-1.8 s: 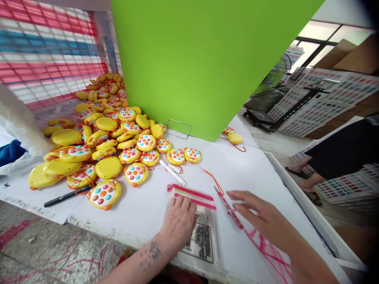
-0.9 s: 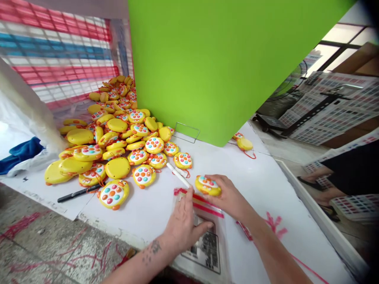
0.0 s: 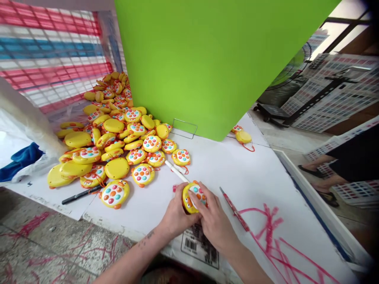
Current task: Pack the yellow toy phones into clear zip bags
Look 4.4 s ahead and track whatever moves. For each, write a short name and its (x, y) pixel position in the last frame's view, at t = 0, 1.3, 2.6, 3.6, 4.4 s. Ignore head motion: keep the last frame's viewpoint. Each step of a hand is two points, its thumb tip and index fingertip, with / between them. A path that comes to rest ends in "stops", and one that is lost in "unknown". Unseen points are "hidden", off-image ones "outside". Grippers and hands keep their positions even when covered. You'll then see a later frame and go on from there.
yellow toy phone with orange cord: (194, 197) (213, 164) (217, 190) (217, 198) (232, 213)
clear plastic bag with printed label: (200, 235) (197, 223) (210, 230) (202, 223) (202, 232)
left hand: (200, 214)/(189, 185) (189, 207)/(195, 202) (224, 208)/(209, 180) (182, 171)/(186, 170) (200, 211)/(201, 212)
right hand: (206, 210)/(190, 194) (219, 170)/(217, 160) (223, 192)/(223, 176) (210, 203)/(210, 183) (231, 224)/(224, 208)

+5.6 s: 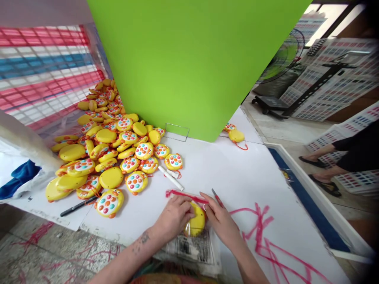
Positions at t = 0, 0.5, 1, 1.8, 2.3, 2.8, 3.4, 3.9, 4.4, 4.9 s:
yellow toy phone with orange cord: (195, 220) (188, 229) (191, 229) (196, 228) (196, 227) (194, 228) (193, 224) (194, 225) (195, 226) (320, 168)
clear plastic bag with printed label: (194, 234) (188, 228) (190, 229) (194, 231) (194, 231) (192, 228) (193, 227) (193, 229) (193, 233) (322, 170)
pink peel-off strip: hidden (189, 199) (192, 200) (218, 193) (254, 207) hidden hidden hidden hidden hidden
left hand: (192, 214)/(193, 216) (179, 201)/(173, 184) (184, 204)/(187, 206) (184, 203)/(189, 202) (186, 203)/(186, 205) (184, 204)/(189, 203) (181, 203)/(185, 198) (178, 208)/(181, 213) (184, 206)/(184, 214) (188, 242)/(191, 215)

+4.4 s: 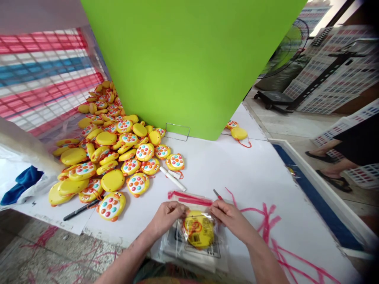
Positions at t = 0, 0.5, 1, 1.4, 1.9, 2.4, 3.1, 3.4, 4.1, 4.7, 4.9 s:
yellow toy phone with orange cord: (198, 229) (331, 166) hidden hidden hidden hidden hidden hidden hidden hidden hidden
yellow toy phone with orange cord: (175, 162) (175, 162) (175, 162) (171, 163) (203, 180) (204, 198) (195, 205) (193, 214) (194, 221) (190, 232) (191, 234)
clear plastic bag with printed label: (197, 235) (335, 168) hidden hidden hidden hidden hidden hidden hidden hidden hidden
left hand: (187, 208)/(187, 216) (192, 244)/(195, 216) (190, 213)/(189, 207) (192, 212)/(189, 207) (191, 212)/(190, 210) (189, 209)/(187, 189) (192, 211)/(191, 212) (191, 210)/(193, 199) (194, 211)/(192, 211) (184, 202)/(182, 194) (186, 203)/(187, 208)
right hand: (211, 207)/(213, 216) (277, 194)/(279, 187) (212, 185)/(210, 184) (172, 166)/(168, 161) (201, 185)/(200, 172) (210, 203)/(208, 189) (196, 191)/(188, 188) (194, 192)/(186, 189) (203, 198)/(197, 188) (209, 201)/(204, 191) (209, 203)/(204, 192)

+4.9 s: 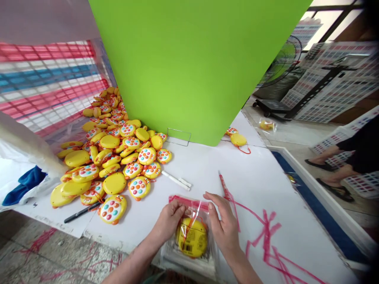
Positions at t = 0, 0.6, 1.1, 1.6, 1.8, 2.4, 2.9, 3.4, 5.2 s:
pink peel-off strip: (194, 206) (201, 205) (237, 208) hidden hidden hidden hidden hidden hidden
left hand: (188, 207)/(188, 212) (189, 217)/(198, 218) (185, 208)/(189, 207) (190, 214)/(189, 210) (189, 213)/(191, 211) (188, 211)/(191, 210) (185, 212)/(190, 207) (185, 212)/(189, 211) (197, 222)/(194, 215)
right hand: (210, 207)/(205, 196) (192, 210)/(184, 198) (253, 208)/(251, 204) (242, 202)/(236, 196) (210, 208)/(212, 220) (211, 214)/(204, 211) (215, 215)/(207, 209) (217, 219)/(211, 218) unknown

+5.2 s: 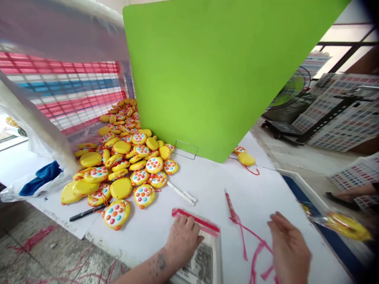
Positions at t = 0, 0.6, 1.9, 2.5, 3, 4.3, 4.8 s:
yellow toy phone with orange cord: (171, 166) (171, 166) (213, 216) (217, 220) (200, 228) (195, 252) (197, 259)
left hand: (201, 240)/(197, 232) (206, 247)/(196, 231) (199, 241)/(197, 213) (199, 238)/(200, 237) (200, 236)/(202, 237) (189, 220)/(188, 221) (192, 228)/(197, 233)

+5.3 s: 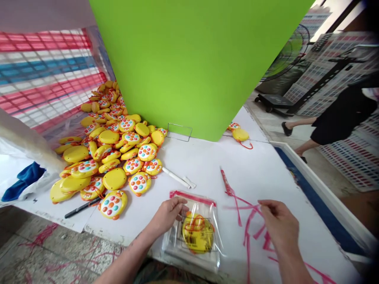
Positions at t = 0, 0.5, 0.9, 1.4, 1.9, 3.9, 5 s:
yellow toy phone with orange cord: (140, 183) (140, 183) (140, 183) (140, 183) (140, 183) (139, 186) (227, 211)
left hand: (185, 203)/(187, 204) (188, 208)/(187, 207) (183, 207)/(187, 206) (183, 203)/(180, 215) (184, 202)/(180, 214) (191, 219)/(195, 209) (195, 211)/(193, 211)
right hand: (262, 205)/(261, 202) (220, 201)/(214, 200) (215, 210)/(209, 209) (220, 202)/(212, 204) (233, 205)/(228, 204) (140, 202)/(132, 183) (229, 211)/(226, 197)

